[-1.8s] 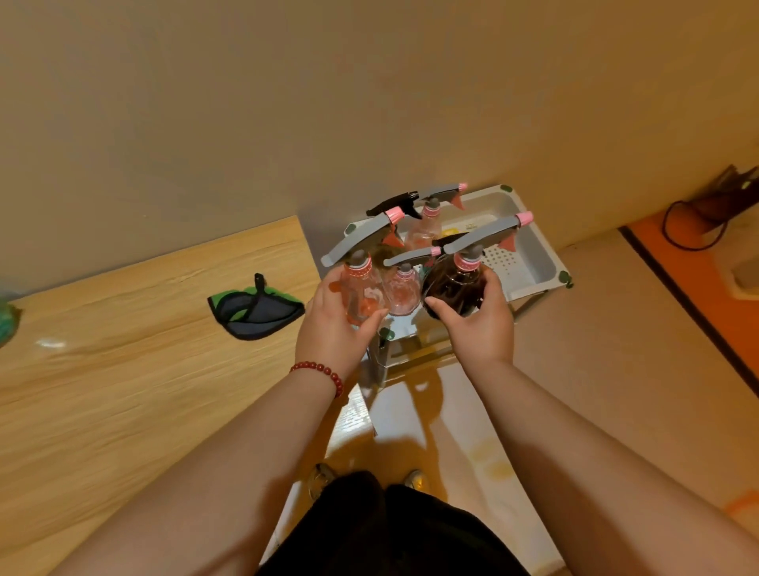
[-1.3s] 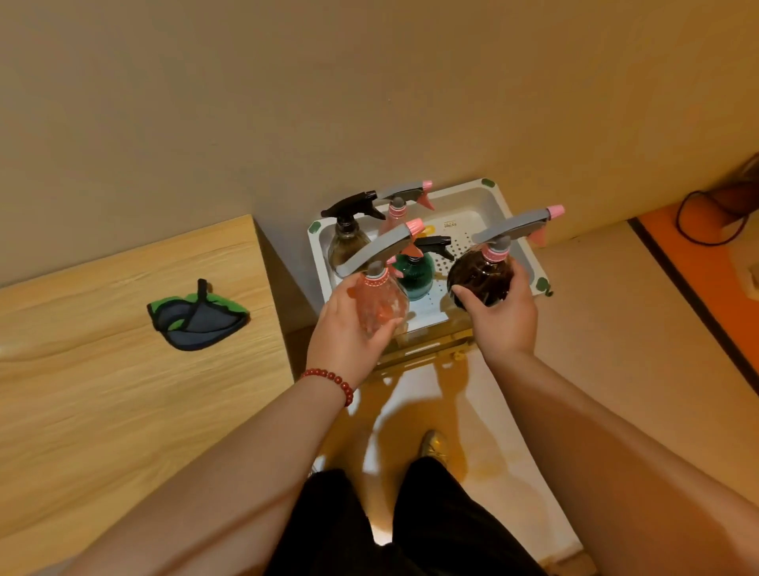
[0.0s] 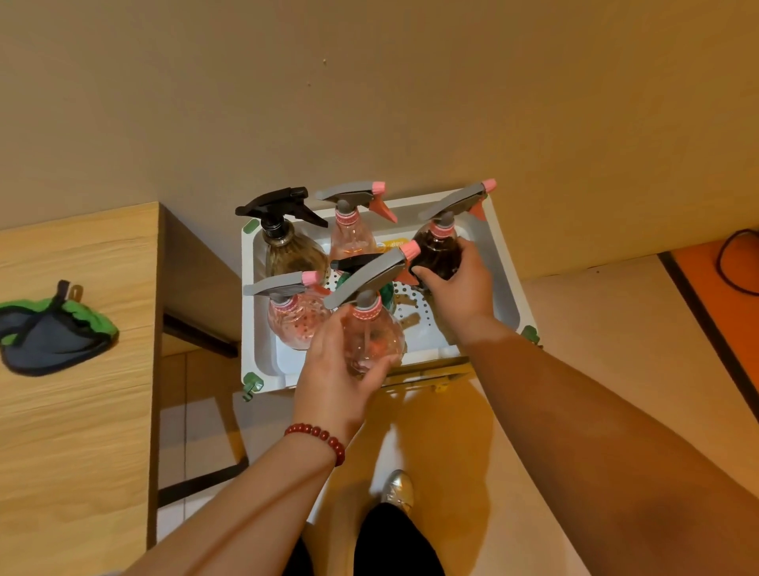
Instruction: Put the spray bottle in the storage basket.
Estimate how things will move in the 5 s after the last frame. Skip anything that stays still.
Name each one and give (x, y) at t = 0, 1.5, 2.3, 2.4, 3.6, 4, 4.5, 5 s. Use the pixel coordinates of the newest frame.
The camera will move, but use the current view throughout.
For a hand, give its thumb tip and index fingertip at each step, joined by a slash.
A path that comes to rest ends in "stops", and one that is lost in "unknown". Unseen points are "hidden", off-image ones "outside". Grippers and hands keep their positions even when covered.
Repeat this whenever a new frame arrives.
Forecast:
clear pink spray bottle: (371, 331) (382, 321) (443, 272) (439, 278) (433, 292) stops
dark spray bottle with pink nozzle: (438, 249) (422, 232) stops
left hand: (392, 354)/(346, 302) (387, 363)/(359, 297) (378, 343)/(369, 306) (377, 345)/(371, 303) (375, 354)/(366, 304) (305, 395)/(309, 345) (58, 386)/(66, 328) outside
right hand: (416, 268)/(445, 241) (362, 347)/(377, 308) (426, 285)/(446, 268) (422, 290)/(443, 269) (405, 358)/(424, 337) (351, 379)/(373, 352) (110, 387)/(151, 347) outside

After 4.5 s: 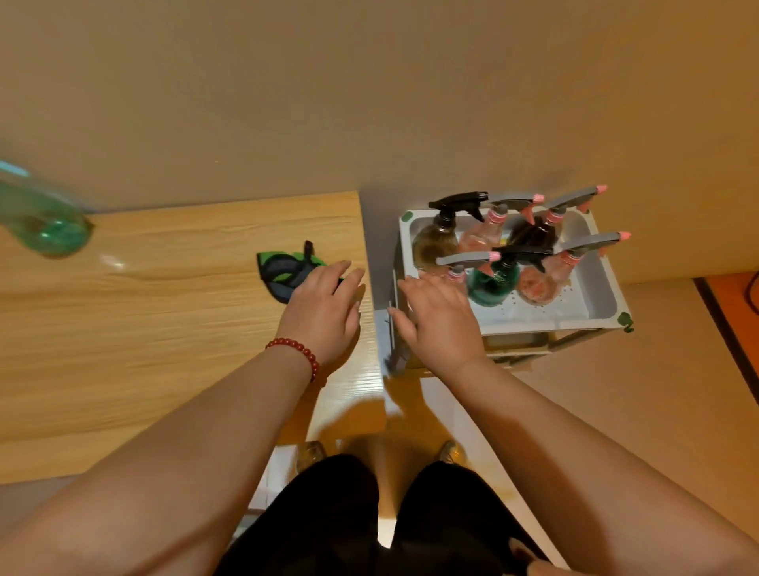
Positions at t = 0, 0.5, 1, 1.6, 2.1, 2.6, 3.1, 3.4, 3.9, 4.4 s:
teal spray bottle with light blue nozzle: (43, 222) (43, 222) (43, 222) (45, 217) (126, 250) (252, 246) (436, 242) (542, 244) (694, 266) (676, 273)
left hand: (351, 307)/(355, 272) (166, 307)/(167, 272) (39, 263)/outside (22, 208)/outside (105, 246)/(77, 219) (258, 250)/(234, 211) (456, 248)/(429, 205) (566, 252)/(540, 206) (635, 259)/(621, 214) (615, 252)/(612, 220)
right hand: (394, 310)/(404, 290) (233, 301)/(252, 278) (158, 289)/(181, 273) (133, 272)/(154, 250) (67, 209)/(79, 160) (242, 197)/(244, 189) (492, 194)/(489, 182) (630, 195)/(631, 183) outside (745, 241)/(752, 234)

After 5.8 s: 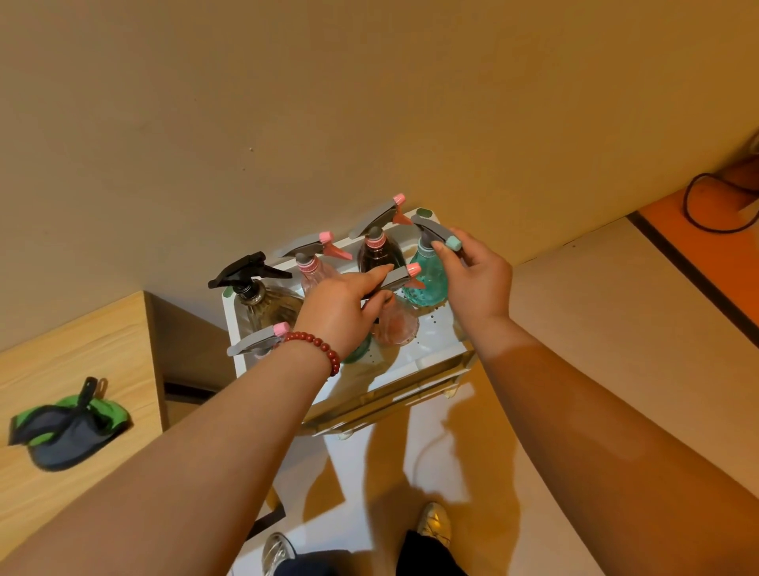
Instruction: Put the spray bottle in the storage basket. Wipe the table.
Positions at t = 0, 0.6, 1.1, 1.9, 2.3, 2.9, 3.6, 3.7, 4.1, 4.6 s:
green and dark gray cloth: (70, 430) (70, 430) (70, 430) (70, 430) (70, 430) (70, 430) (70, 430) (70, 430) (48, 433) (68, 458)
left hand: (387, 286)/(393, 255) (389, 288)/(393, 253) (388, 287)/(390, 266) (382, 306)/(371, 265) (329, 367)/(318, 321) (89, 446)/(86, 391) outside outside outside outside
right hand: (439, 245)/(439, 225) (434, 249)/(438, 232) (435, 251)/(439, 234) (451, 321)/(457, 291) (386, 378)/(386, 347) (136, 457)/(150, 416) (1, 517)/(25, 461) (4, 521)/(26, 460) outside outside

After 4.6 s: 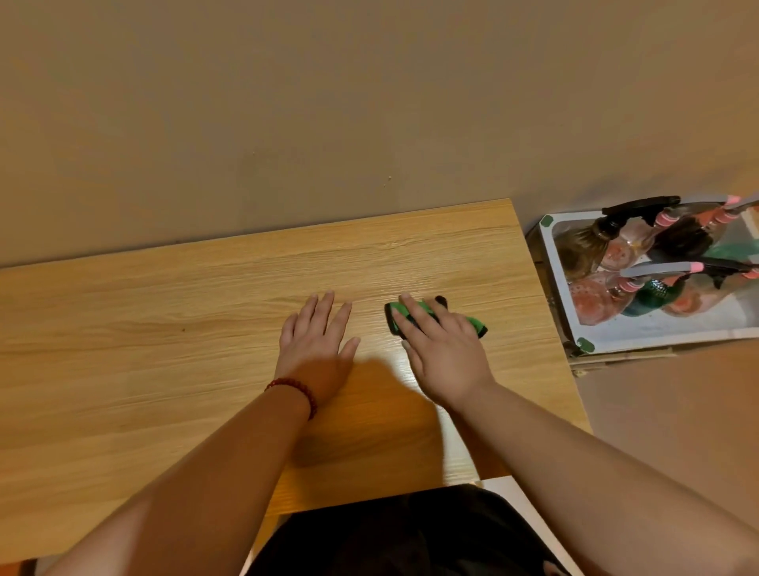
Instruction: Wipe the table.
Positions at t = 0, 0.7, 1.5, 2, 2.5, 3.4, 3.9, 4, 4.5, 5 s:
green and dark gray cloth: (429, 318) (430, 312) (399, 297) (353, 298) (285, 297) (222, 354) (244, 358) (256, 347) (234, 416) (276, 436)
left hand: (355, 330)/(347, 295) (356, 332)/(346, 295) (301, 330)/(286, 286) (265, 333)/(252, 290) (151, 331)/(139, 293) (127, 374)/(146, 342) (126, 387)/(141, 351) (128, 389)/(143, 355) (142, 402)/(153, 365) (181, 413)/(183, 371)
right hand: (410, 349)/(401, 323) (397, 332)/(402, 292) (362, 310)/(368, 272) (300, 308)/(314, 273) (215, 311)/(237, 277) (157, 397)/(165, 363) (180, 398)/(189, 356) (185, 382)/(202, 338) (173, 471)/(168, 435) (234, 495)/(218, 458)

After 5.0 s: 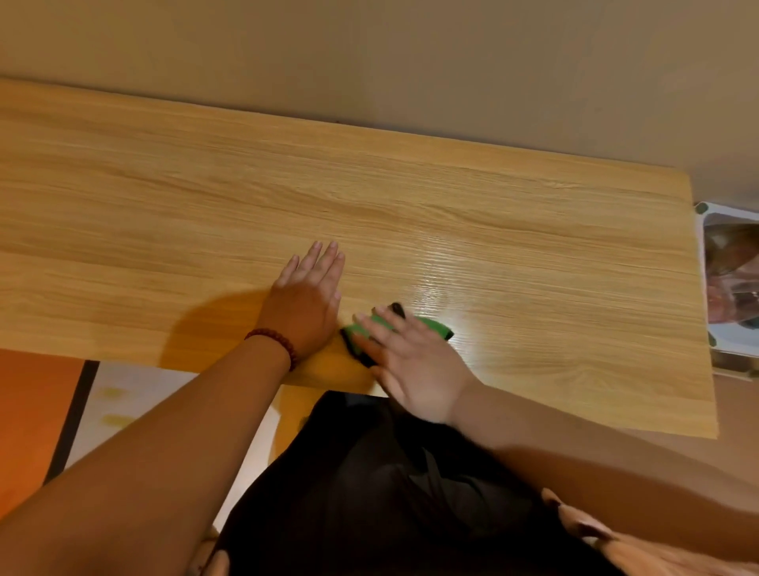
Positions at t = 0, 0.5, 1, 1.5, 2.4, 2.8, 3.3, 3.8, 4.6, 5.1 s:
green and dark gray cloth: (395, 335) (502, 345) (584, 343) (645, 340) (592, 367) (590, 330) (576, 301) (606, 290) (632, 273) (636, 204)
left hand: (336, 283)/(340, 246) (399, 313)/(398, 272) (403, 312)/(401, 271) (504, 323)/(501, 280) (558, 338)/(555, 333) (561, 290)/(566, 289) (545, 253)/(552, 258) (572, 262)/(555, 228) (548, 247)/(547, 213) (547, 229)/(542, 198)
right hand: (377, 368)/(359, 334) (473, 369)/(467, 328) (549, 350)/(551, 314) (609, 341)/(620, 305) (618, 354)/(611, 347) (604, 310)/(604, 324) (623, 278)/(609, 283) (643, 274)/(656, 264) (594, 288)/(596, 252) (599, 212)/(609, 185)

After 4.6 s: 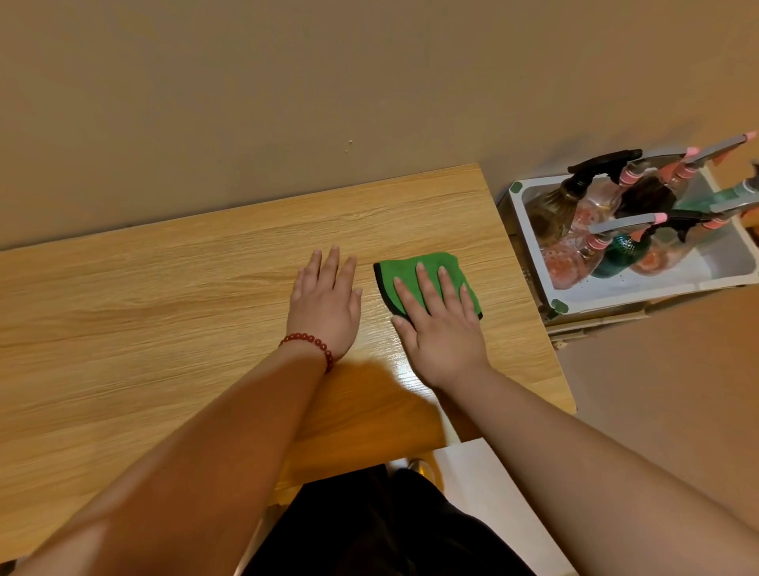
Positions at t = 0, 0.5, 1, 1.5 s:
green and dark gray cloth: (426, 286) (422, 214) stops
left hand: (354, 283)/(347, 248) (355, 264)/(346, 233) stops
right hand: (399, 312)/(401, 272) (395, 232)/(401, 202) (393, 228)/(402, 197) (382, 248)/(391, 215)

